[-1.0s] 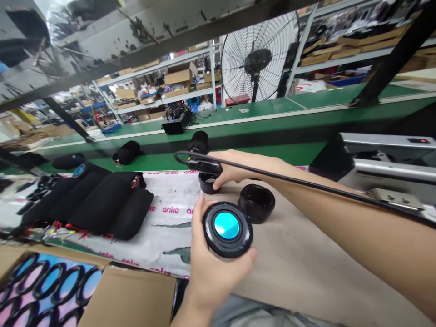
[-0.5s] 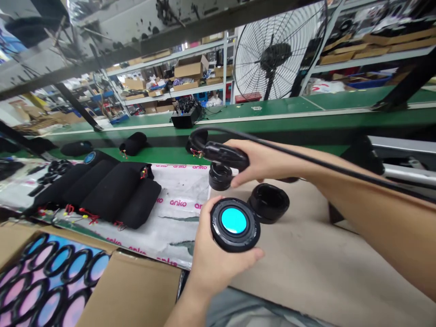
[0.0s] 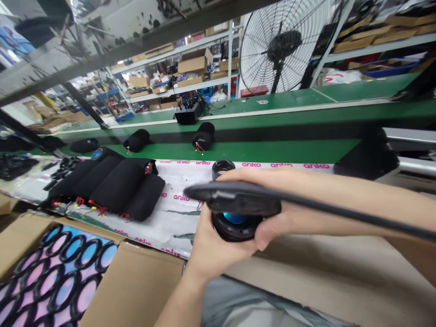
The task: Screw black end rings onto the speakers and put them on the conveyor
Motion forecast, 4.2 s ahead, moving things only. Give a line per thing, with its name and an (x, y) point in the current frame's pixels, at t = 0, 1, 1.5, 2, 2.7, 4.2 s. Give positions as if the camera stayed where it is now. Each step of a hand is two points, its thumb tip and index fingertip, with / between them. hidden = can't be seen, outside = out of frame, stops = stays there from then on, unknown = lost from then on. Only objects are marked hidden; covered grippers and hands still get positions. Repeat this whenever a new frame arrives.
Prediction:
black cylindrical speaker with blue end: (235, 221) (237, 218) (237, 214) (328, 249) (380, 238) (380, 239)
black plastic end ring: (235, 221) (237, 218) (237, 213) (328, 249) (381, 238) (381, 238)
left hand: (267, 238)/(234, 195) (263, 244)/(223, 193) (271, 237)/(227, 190) (343, 270)/(301, 201) (432, 279)/(365, 200) (432, 282)/(360, 199)

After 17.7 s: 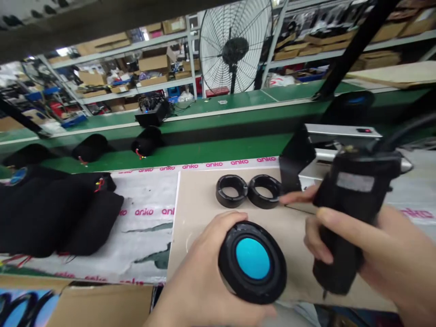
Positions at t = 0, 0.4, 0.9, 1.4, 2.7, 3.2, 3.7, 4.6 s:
black corded electric screwdriver: (349, 218) (229, 181) (305, 202) (284, 233) (285, 223) (278, 219) (271, 214) (290, 213)
black cylindrical speaker with blue end: (251, 262) (255, 270) (249, 252) (250, 244) (251, 241) (248, 243) (251, 240) (254, 243)
black plastic end ring: (232, 190) (229, 192) (259, 218) (249, 241) (249, 238) (247, 241) (249, 237) (252, 240)
left hand: (276, 317)/(246, 215) outside/(251, 217) (276, 303)/(244, 207) (280, 302)/(251, 202) (282, 296)/(237, 201) (306, 306)/(226, 198) (313, 304)/(224, 194) (306, 299)/(220, 197)
right hand: (287, 194)/(285, 190) (236, 204)/(226, 177) (272, 242)/(259, 192) (270, 276)/(238, 212) (270, 269)/(240, 202) unknown

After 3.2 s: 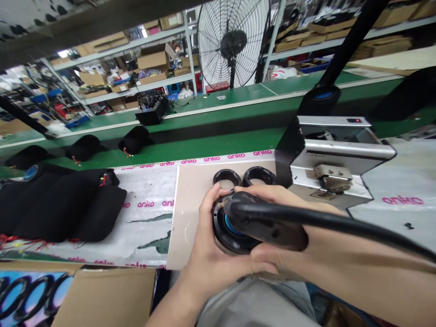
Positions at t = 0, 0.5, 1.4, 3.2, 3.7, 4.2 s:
black corded electric screwdriver: (263, 203) (256, 198) (271, 197) (331, 209) (382, 216) hidden
black cylindrical speaker with blue end: (235, 224) (237, 221) (240, 223) (241, 228) (251, 248) (295, 214)
black plastic end ring: (235, 223) (239, 221) (242, 223) (241, 226) (249, 257) (305, 212)
left hand: (280, 272)/(217, 187) (286, 270)/(215, 183) (280, 267)/(212, 185) (285, 270)/(232, 194) (289, 316)/(236, 224) (322, 239)/(287, 184)

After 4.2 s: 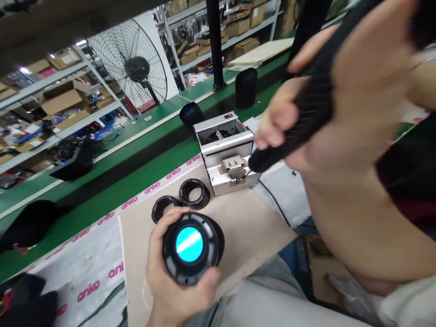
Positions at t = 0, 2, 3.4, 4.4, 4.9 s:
black cylindrical speaker with blue end: (193, 246) (215, 231) (210, 228) (210, 231) (214, 244)
black plastic end ring: (191, 247) (215, 230) (210, 228) (210, 231) (214, 244)
left hand: (221, 257)/(182, 216) (242, 244)/(204, 199) (261, 281)/(206, 194) (257, 296)/(204, 197) (254, 259)/(220, 224)

